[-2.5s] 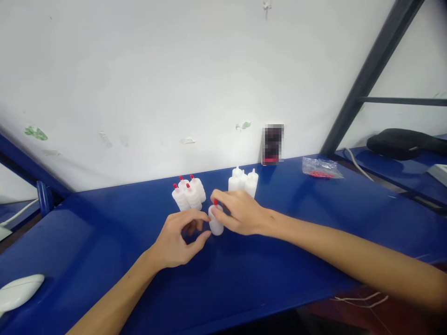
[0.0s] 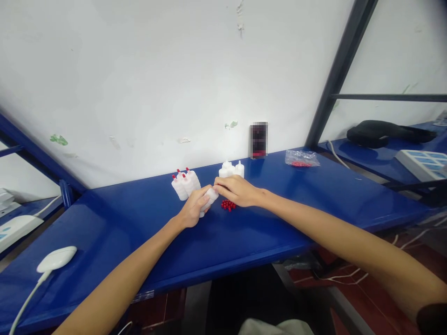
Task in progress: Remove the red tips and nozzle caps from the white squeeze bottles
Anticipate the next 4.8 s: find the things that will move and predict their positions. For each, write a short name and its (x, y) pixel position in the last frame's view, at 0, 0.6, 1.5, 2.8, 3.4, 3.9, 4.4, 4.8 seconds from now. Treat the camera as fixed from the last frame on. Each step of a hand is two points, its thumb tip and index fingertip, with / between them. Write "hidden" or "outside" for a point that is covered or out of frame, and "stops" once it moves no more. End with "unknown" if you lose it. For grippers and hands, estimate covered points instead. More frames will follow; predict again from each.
white squeeze bottle: (208, 199) (208, 201) (207, 200) (200, 197) (201, 198) (206, 189) (207, 205) (208, 200)
small red tip: (218, 187) (216, 186) (216, 185) hidden hidden hidden (218, 202) hidden
left hand: (211, 194)/(212, 203) (210, 200)/(217, 191) (200, 195)/(208, 190) (191, 181)/(202, 185) (191, 181)/(204, 187) (209, 186)/(214, 188) (214, 206)/(218, 205) (214, 203)/(217, 196)
right hand: (214, 189)/(221, 194) (212, 191)/(218, 193) (215, 190)/(212, 190) (209, 207)/(207, 207) (216, 205)/(216, 208) (213, 197)/(212, 188) (214, 206)/(219, 202) (214, 195)/(226, 201)

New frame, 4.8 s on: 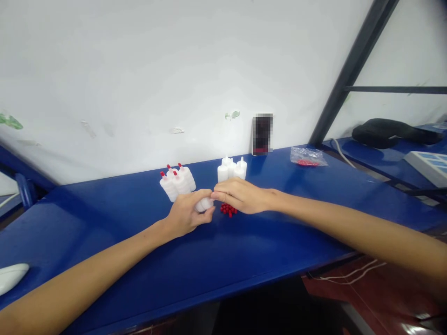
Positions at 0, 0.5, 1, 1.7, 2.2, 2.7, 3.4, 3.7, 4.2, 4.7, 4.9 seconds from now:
white nozzle cap: hidden hidden hidden hidden hidden hidden hidden (213, 203) (226, 192) (226, 187) (226, 185)
left hand: (210, 207)/(214, 199) (214, 208)/(215, 201) (212, 198)/(214, 196) (214, 196)/(216, 198) (214, 197)/(218, 199) (215, 200)/(218, 200) (216, 203)/(218, 201) (220, 211)/(220, 202) (215, 202)/(207, 210) (218, 209)/(220, 204) (217, 209)/(219, 202)
right hand: (211, 199)/(226, 206) (234, 187)/(238, 190) (246, 202)/(241, 202) (241, 205)/(233, 208) (239, 204)/(230, 204) (232, 204)/(228, 208) (224, 191)/(223, 192) (220, 199)/(220, 202) (229, 190)/(225, 188) (225, 196)/(231, 202) (227, 193)/(232, 202)

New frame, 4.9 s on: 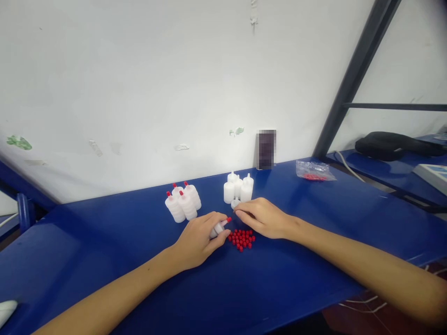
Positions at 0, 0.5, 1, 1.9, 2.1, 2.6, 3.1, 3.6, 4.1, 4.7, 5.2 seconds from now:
white squeeze bottle: (217, 229) (218, 233) (219, 229) (218, 229) (217, 228) (209, 224) (214, 225) (217, 229) (218, 230) (219, 231) (219, 234)
small red tip: (229, 220) (232, 225) hidden hidden hidden (217, 215) (223, 217) (228, 219) (231, 222) hidden hidden
left hand: (227, 231)/(228, 222) (229, 237)/(229, 234) (224, 231)/(232, 223) (226, 230)/(230, 223) (228, 232)/(230, 219) (220, 220)/(219, 202) (219, 224)/(223, 220) (228, 232)/(227, 222) (228, 234)/(227, 228) (224, 231)/(230, 225) (226, 235)/(229, 232)
right hand: (237, 213)/(242, 222) (229, 233)/(239, 230) (238, 215)/(253, 222) (252, 222)/(248, 230) (239, 225)/(239, 227) (244, 205)/(243, 207) (242, 199)/(243, 198) (236, 210)/(238, 219) (228, 230)/(231, 228) (248, 195)/(262, 208) (244, 207)/(248, 214)

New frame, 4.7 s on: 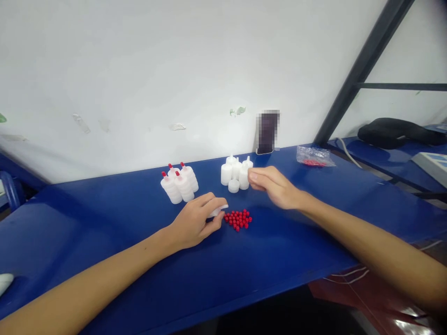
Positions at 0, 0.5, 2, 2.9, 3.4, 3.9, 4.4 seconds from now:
white squeeze bottle: (215, 212) (215, 216) (214, 213) (212, 204) (210, 211) (209, 211) (215, 216)
small red tip: hidden hidden hidden (218, 198) (218, 205) (219, 205) (230, 210)
left hand: (220, 213)/(227, 207) (222, 217)/(225, 213) (223, 217)/(227, 204) (222, 209)/(221, 186) (217, 209)/(216, 211) (216, 210)/(214, 210) (227, 221)/(226, 212)
right hand: (246, 177)/(260, 190) (242, 189)/(246, 196) (229, 210)/(234, 212) (238, 206)/(216, 199) (239, 188)/(232, 173) (239, 187)/(230, 176) (229, 217)/(230, 212)

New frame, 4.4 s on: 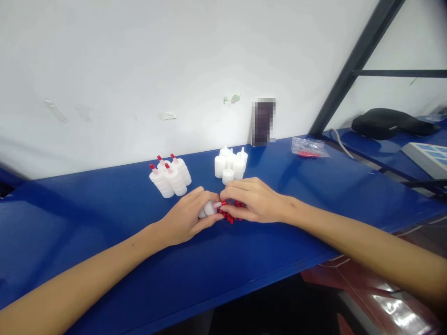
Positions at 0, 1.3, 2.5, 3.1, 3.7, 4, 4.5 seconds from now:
small red tip: (223, 203) hidden (231, 190) (233, 190) stops
right hand: (222, 210)/(224, 204) (239, 192)/(251, 196) (236, 192)/(232, 194) (235, 188)/(235, 191) (252, 197)/(246, 196) (263, 195)/(268, 194) (241, 191)/(235, 190)

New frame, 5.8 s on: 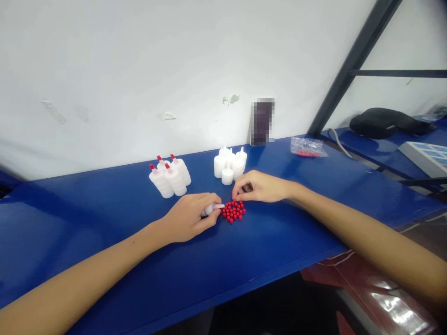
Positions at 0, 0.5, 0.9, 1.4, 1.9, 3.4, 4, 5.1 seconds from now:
white squeeze bottle: (209, 209) (209, 208) (208, 204) (205, 196) (203, 199) (206, 205) (207, 204) (210, 207)
left hand: (217, 211)/(219, 211) (218, 210)/(219, 209) (220, 209)/(222, 194) (215, 202)/(216, 178) (212, 199)/(212, 204) (215, 202)/(210, 213) (212, 202)/(214, 209) (217, 206)/(219, 210)
right hand: (236, 201)/(234, 203) (233, 197)/(234, 200) (221, 204)/(224, 206) (228, 204)/(211, 191) (239, 173)/(229, 160) (218, 206)/(228, 209) (238, 195)/(246, 199) (244, 196)/(238, 197)

